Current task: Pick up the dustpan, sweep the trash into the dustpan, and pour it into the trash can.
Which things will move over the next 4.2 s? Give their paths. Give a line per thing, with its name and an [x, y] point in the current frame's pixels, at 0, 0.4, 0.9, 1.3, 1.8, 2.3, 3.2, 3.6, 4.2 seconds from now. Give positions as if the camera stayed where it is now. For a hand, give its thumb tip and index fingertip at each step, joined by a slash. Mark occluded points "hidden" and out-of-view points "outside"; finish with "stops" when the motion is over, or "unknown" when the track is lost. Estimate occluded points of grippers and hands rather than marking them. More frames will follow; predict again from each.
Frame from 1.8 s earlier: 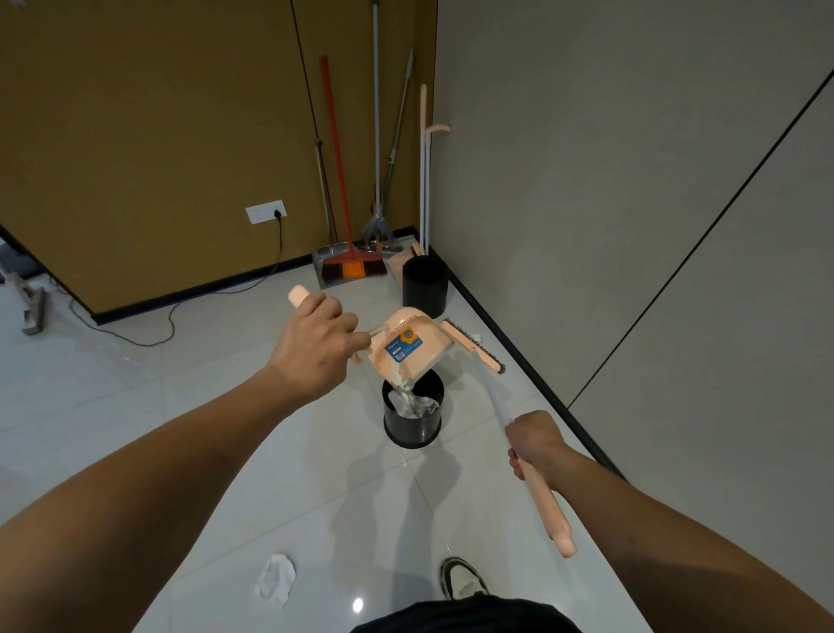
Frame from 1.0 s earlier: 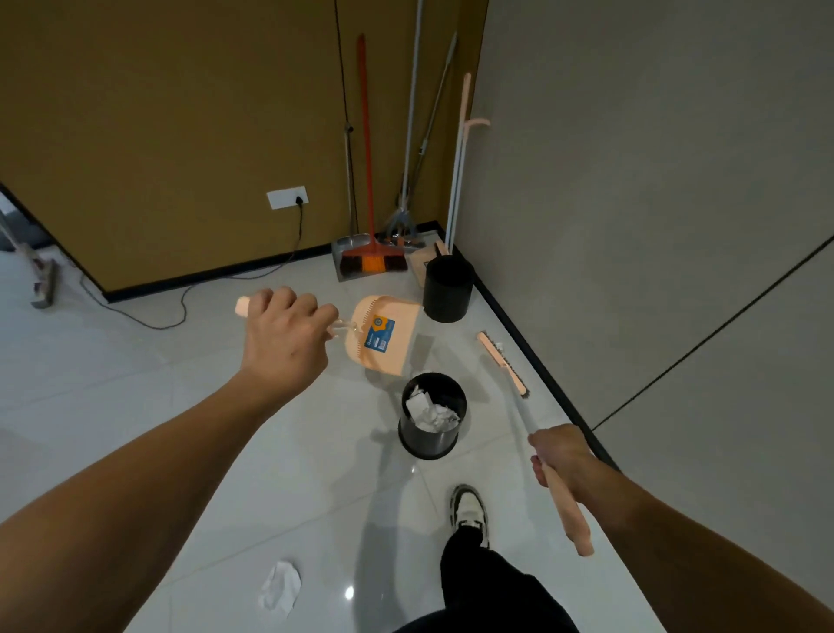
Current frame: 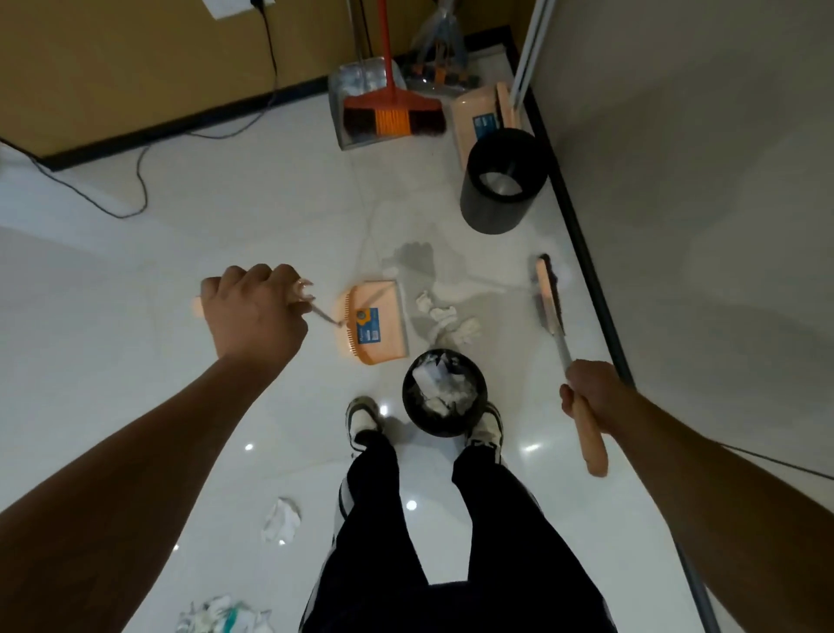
peach long-handled dustpan: [373, 322] [325, 311] [293, 305] [296, 304] [279, 320] [273, 337] outside outside outside
peach broom: [566, 358] [419, 360] [450, 314] [424, 355] [425, 340] [391, 349] [330, 586] outside outside
crumpled white tissue: [281, 521] [281, 521] [281, 521] [281, 521] [281, 521] [281, 521] [281, 521] [281, 521] outside
small bunch of white paper scraps: [446, 321] [418, 314] [355, 306] [354, 311] [351, 312] [349, 315] [253, 570] outside outside
left hand: [292, 306]/[283, 294] [248, 299]/[237, 286] [229, 293]/[220, 281] [237, 287]/[229, 278] [217, 303]/[209, 290] [216, 315]/[207, 302] outside outside outside
right hand: [570, 380]/[561, 380] [427, 385]/[415, 384] [457, 341]/[449, 341] [441, 382]/[435, 386] [440, 372]/[431, 375] [408, 373]/[406, 381] [360, 590]/[365, 591] outside outside

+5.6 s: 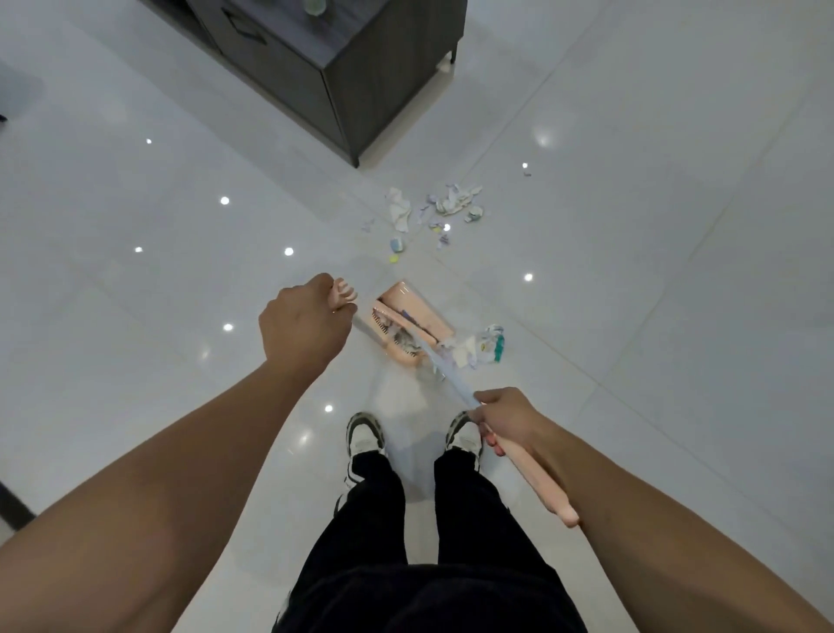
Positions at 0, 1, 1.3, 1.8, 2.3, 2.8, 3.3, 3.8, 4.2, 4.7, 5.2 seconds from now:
peach long-handled dustpan: [409, 324] [372, 364] [375, 370] [365, 382] [320, 337] [322, 204] [336, 153] [312, 162] [299, 185] [302, 211] [293, 211]
peach broom: [461, 389] [505, 405] [451, 417] [456, 426] [462, 365] [504, 186] [465, 148] [384, 223] [410, 209] [425, 233] [376, 228]
pile of crumpled paper and wrappers: [430, 346] [379, 363] [386, 370] [365, 380] [329, 335] [324, 198] [339, 149] [318, 169] [305, 185] [307, 211] [292, 208]
scattered paper scraps: [434, 211] [434, 211] [434, 211] [434, 211] [434, 211] [434, 211] [423, 214] [357, 272] hidden hidden hidden
left hand: [348, 302]/[330, 308] [282, 360]/[264, 359] [330, 362]/[313, 358] [306, 351]/[289, 346] [257, 292]/[232, 297] [223, 177]/[211, 199] [236, 162]/[219, 176] [222, 172]/[207, 183] [205, 189]/[189, 206] [212, 220]/[194, 231] [216, 197]/[200, 206]
right hand: [476, 421]/[472, 400] [502, 436]/[499, 437] [453, 444]/[452, 444] [477, 452]/[472, 452] [485, 388]/[481, 394] [509, 211]/[507, 212] [474, 169]/[472, 170] [402, 237]/[402, 246] [423, 227]/[418, 227] [431, 252]/[426, 252] [394, 229]/[393, 236]

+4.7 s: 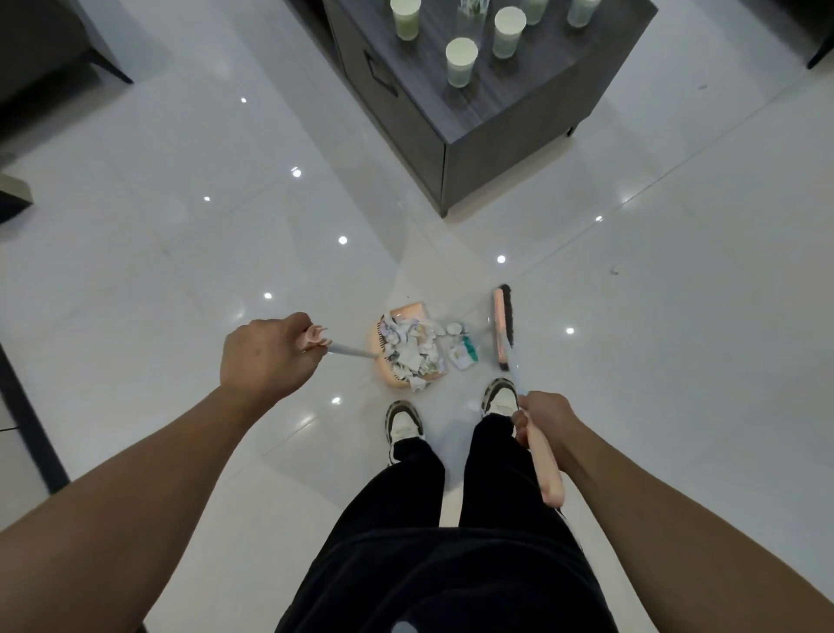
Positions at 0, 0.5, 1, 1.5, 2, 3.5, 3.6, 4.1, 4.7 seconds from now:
peach long-handled dustpan: [407, 346] [399, 348] [499, 287] [693, 194] [701, 182] [332, 345] [326, 344] [336, 350] [328, 535]
peach broom: [519, 385] [474, 377] [629, 344] [818, 273] [710, 253] [438, 308] [424, 319] [413, 286] [346, 387]
pile of crumpled paper and wrappers: [412, 347] [399, 345] [506, 285] [698, 193] [702, 183] [332, 344] [326, 344] [335, 350] [322, 533]
left hand: [319, 337]/[299, 346] [329, 317]/[312, 324] [436, 230]/[410, 237] [632, 149]/[607, 159] [641, 158]/[629, 160] [234, 391]/[227, 413] [235, 386]/[229, 406] [248, 420]/[250, 446] outside
right hand: [520, 408]/[516, 408] [494, 389]/[488, 390] [633, 367]/[629, 372] [802, 293]/[801, 294] [726, 273]/[716, 268] [449, 326]/[448, 324] [439, 339]/[440, 327] [435, 298]/[434, 281] [368, 385]/[351, 371]

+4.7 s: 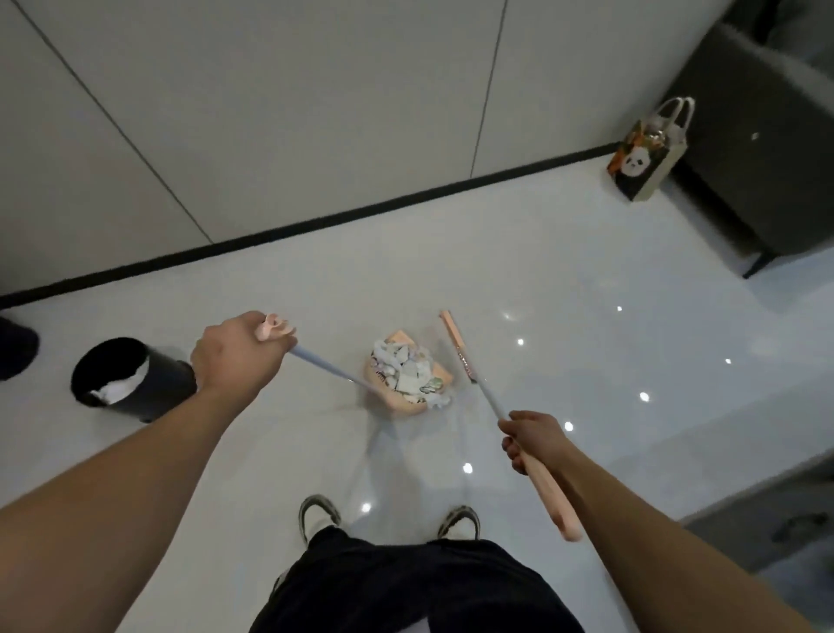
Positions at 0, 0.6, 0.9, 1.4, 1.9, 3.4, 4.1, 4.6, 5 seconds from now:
peach long-handled dustpan: [407, 375] outside outside outside outside outside outside stops
peach broom: [496, 409] [167, 343] [64, 350] [29, 314] [17, 307] [64, 317] [70, 312] stops
pile of crumpled paper and wrappers: [409, 371] outside outside outside outside outside outside outside [117, 376]
left hand: [292, 332]/[270, 340] outside outside outside outside outside outside outside outside
right hand: [499, 428]/[506, 415] [184, 357]/[192, 353] [85, 361]/[96, 352] [54, 322]/[57, 313] [39, 317]/[46, 314] [75, 325]/[82, 309] [79, 322]/[91, 305] [83, 319]/[92, 302] [87, 324]/[96, 304]

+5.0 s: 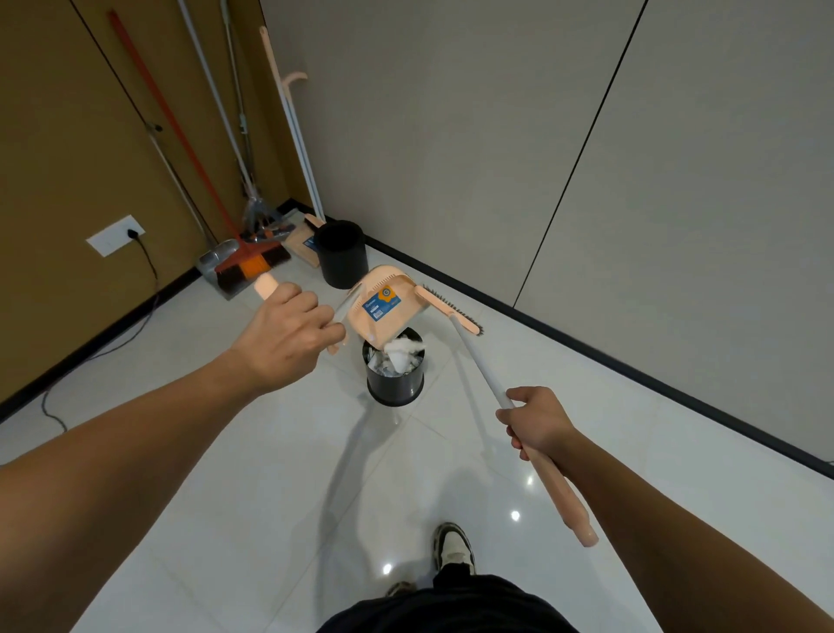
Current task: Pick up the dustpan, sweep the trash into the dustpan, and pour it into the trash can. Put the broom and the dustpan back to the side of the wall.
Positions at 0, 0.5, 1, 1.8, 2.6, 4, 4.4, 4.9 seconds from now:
peach long-handled dustpan: [384, 305] [396, 284] [533, 315] [674, 264] [661, 189] [639, 253] [689, 308] hidden
peach broom: [498, 392] [508, 400] [612, 320] [701, 213] [706, 167] [663, 209] hidden hidden
left hand: [307, 333]/[321, 332] [324, 286]/[336, 290] [496, 273]/[499, 261] [703, 238]/[683, 224] [705, 191]/[696, 192] [688, 252]/[683, 241] outside outside
right hand: [503, 413]/[509, 393] [511, 426]/[521, 408] [646, 287]/[610, 317] [714, 192]/[710, 194] [711, 165]/[711, 161] [739, 305]/[749, 311] outside outside

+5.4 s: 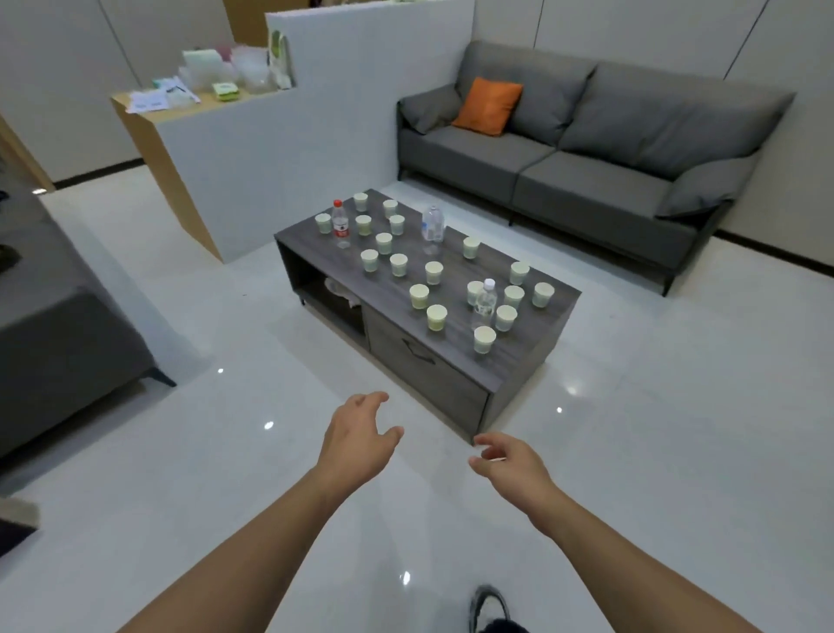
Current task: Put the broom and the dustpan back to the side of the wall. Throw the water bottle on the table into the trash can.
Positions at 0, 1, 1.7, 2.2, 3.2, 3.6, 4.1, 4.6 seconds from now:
clear uncapped bottle with blue label: [433, 228] [433, 228] [433, 223] [440, 240] [535, 307] [604, 564] outside outside
clear bottle with white cap: [483, 304] [483, 304] [474, 279] [466, 257] [534, 355] outside outside outside
left hand: [399, 423]/[384, 391] [412, 244]/[404, 236] [427, 198]/[430, 194] [436, 210]/[437, 205] [545, 257]/[547, 256] [622, 510]/[631, 505] outside unknown
right hand: [469, 456]/[471, 438] [485, 275]/[493, 280] [468, 245]/[472, 250] [458, 223]/[463, 226] [530, 315]/[543, 319] [524, 600]/[529, 609] outside unknown

